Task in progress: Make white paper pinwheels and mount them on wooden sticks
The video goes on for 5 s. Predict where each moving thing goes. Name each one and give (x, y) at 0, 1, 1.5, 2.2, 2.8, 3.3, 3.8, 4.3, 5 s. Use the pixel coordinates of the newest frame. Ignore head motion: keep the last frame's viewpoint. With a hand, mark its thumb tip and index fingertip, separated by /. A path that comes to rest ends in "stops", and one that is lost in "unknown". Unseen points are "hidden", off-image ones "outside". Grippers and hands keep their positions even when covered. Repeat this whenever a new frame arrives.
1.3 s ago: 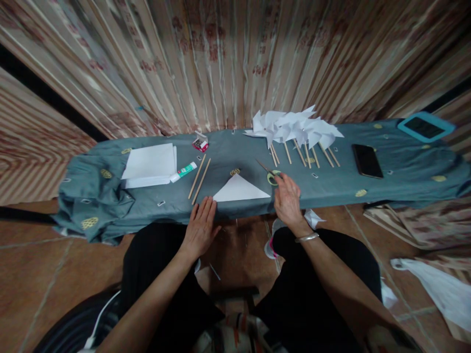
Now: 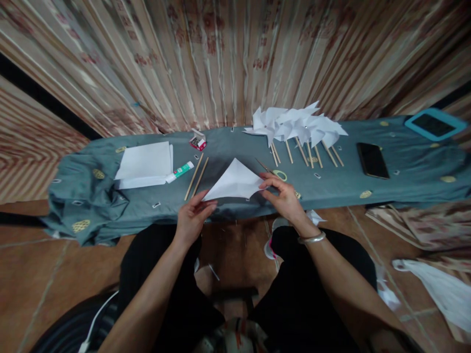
creased white paper square: (235, 182) (228, 172) (230, 168) (226, 185) (225, 193) (220, 165) (210, 140) (214, 137) (213, 137)
green-handled scissors: (273, 174) (273, 174) (273, 174) (271, 175) (272, 175) (278, 166) (252, 191) (234, 195) (230, 191)
left hand: (217, 206)/(211, 193) (218, 166)/(224, 165) (211, 161)/(223, 165) (221, 172)/(216, 175) (221, 178)/(220, 177) (207, 155)/(203, 156) (193, 142)/(187, 138) (201, 140)/(192, 134) (199, 142)/(190, 136)
right hand: (261, 190)/(260, 190) (253, 184)/(249, 183) (253, 183)/(248, 184) (274, 181)/(276, 174) (276, 179)/(277, 175) (280, 175)/(277, 170) (253, 197)/(245, 191) (230, 203)/(222, 194) (227, 194)/(219, 191)

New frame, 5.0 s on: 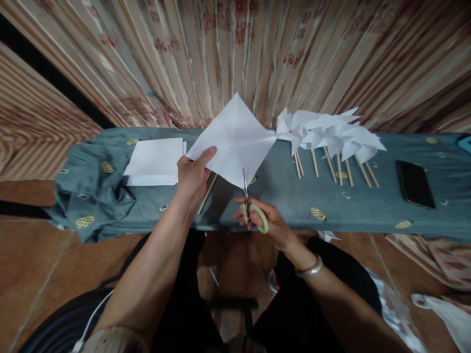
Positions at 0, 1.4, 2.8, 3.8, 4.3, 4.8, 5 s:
creased white paper square: (235, 140) (233, 142) (241, 149) (241, 149) (244, 152) stops
left hand: (220, 146)/(209, 137) (219, 147)/(212, 144) (224, 151)/(217, 146) (224, 152)/(218, 147) (227, 155)/(222, 150) stops

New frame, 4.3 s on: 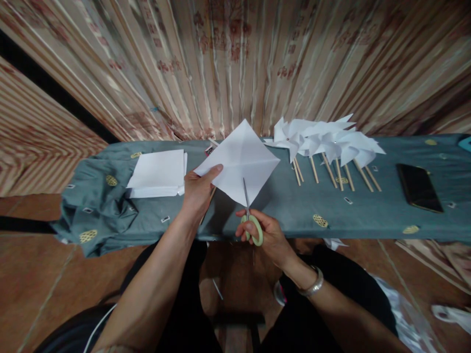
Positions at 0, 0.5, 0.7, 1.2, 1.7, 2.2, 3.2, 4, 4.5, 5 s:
creased white paper square: (242, 163) (242, 164) (243, 165) (242, 164) (243, 167) (244, 168) (243, 167) (230, 165) (256, 195) (256, 203)
green-handled scissors: (249, 216) (248, 215) (250, 213) (251, 212) (251, 213) (251, 212) (252, 213) (266, 237) (300, 197) (297, 198)
left hand: (226, 166)/(221, 161) (226, 166)/(221, 161) (228, 167)/(223, 162) (230, 167)/(223, 161) (230, 168)/(223, 163) (229, 170)/(223, 166) (230, 170)/(223, 165) (216, 167)/(209, 162) (244, 189)/(240, 185) (246, 191)/(241, 187)
right hand: (242, 221)/(236, 217) (242, 220)/(236, 217) (244, 217)/(236, 216) (244, 216)/(242, 215) (242, 218)/(244, 218) (242, 219)/(246, 221) (242, 218)/(246, 222) (265, 253)/(256, 244) (285, 208)/(288, 192) (280, 210)/(283, 194)

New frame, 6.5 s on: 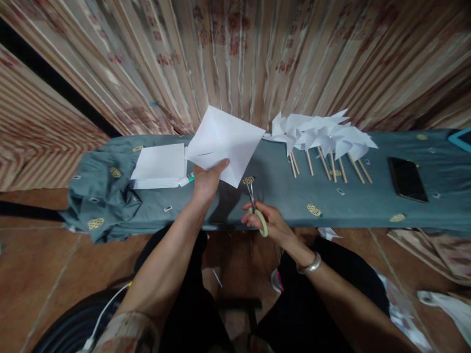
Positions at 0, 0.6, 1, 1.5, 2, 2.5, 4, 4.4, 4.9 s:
creased white paper square: (223, 143) (237, 148) stops
left hand: (230, 159)/(221, 153) (241, 164)/(233, 157) (242, 165)/(232, 158) (241, 165)/(232, 158) (241, 165)/(230, 156) (241, 165)/(231, 157) (241, 165)/(235, 161) stops

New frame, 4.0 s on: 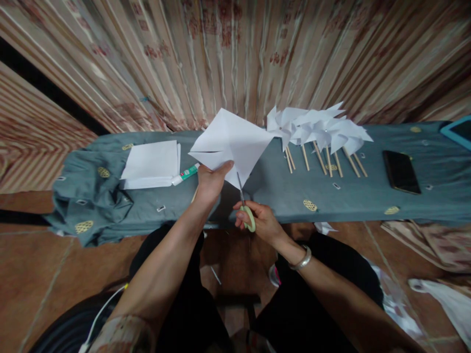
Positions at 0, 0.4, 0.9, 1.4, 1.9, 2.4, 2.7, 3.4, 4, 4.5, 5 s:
creased white paper square: (231, 145) (231, 145) (231, 145) (231, 146) (237, 150) (242, 153) (244, 155) (244, 157) (243, 158) stops
left hand: (235, 161)/(229, 158) (235, 161)/(229, 157) (235, 162)/(229, 156) (235, 162)/(229, 157) (238, 166)/(233, 163) (243, 170)/(237, 164) (244, 172)/(238, 166) (244, 173)/(239, 168) stops
right hand: (233, 212)/(233, 211) (233, 213)/(234, 212) (233, 212)/(235, 212) (235, 212)/(233, 213) (237, 209)/(235, 210) (239, 205)/(238, 208) stops

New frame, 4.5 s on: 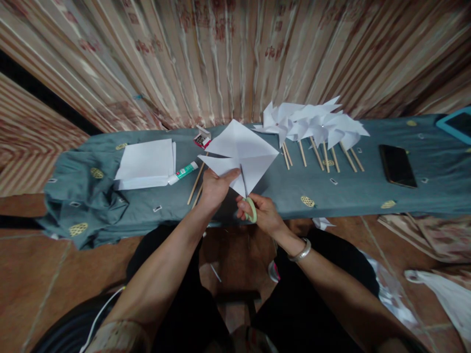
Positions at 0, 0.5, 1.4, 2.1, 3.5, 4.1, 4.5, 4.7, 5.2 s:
creased white paper square: (238, 156) (237, 156) (221, 146) (250, 182) (222, 148) stops
green-handled scissors: (247, 197) (247, 197) (249, 208) (285, 173) (265, 182) (252, 202) stops
left hand: (240, 171)/(235, 167) (240, 170)/(234, 168) (224, 161)/(217, 153) (241, 193)/(238, 189) (226, 159)/(215, 147) (227, 160)/(218, 147) stops
right hand: (235, 202)/(237, 207) (234, 203)/(237, 206) (241, 218)/(240, 214) (270, 184)/(273, 177) (260, 182)/(252, 185) (245, 213)/(241, 211) stops

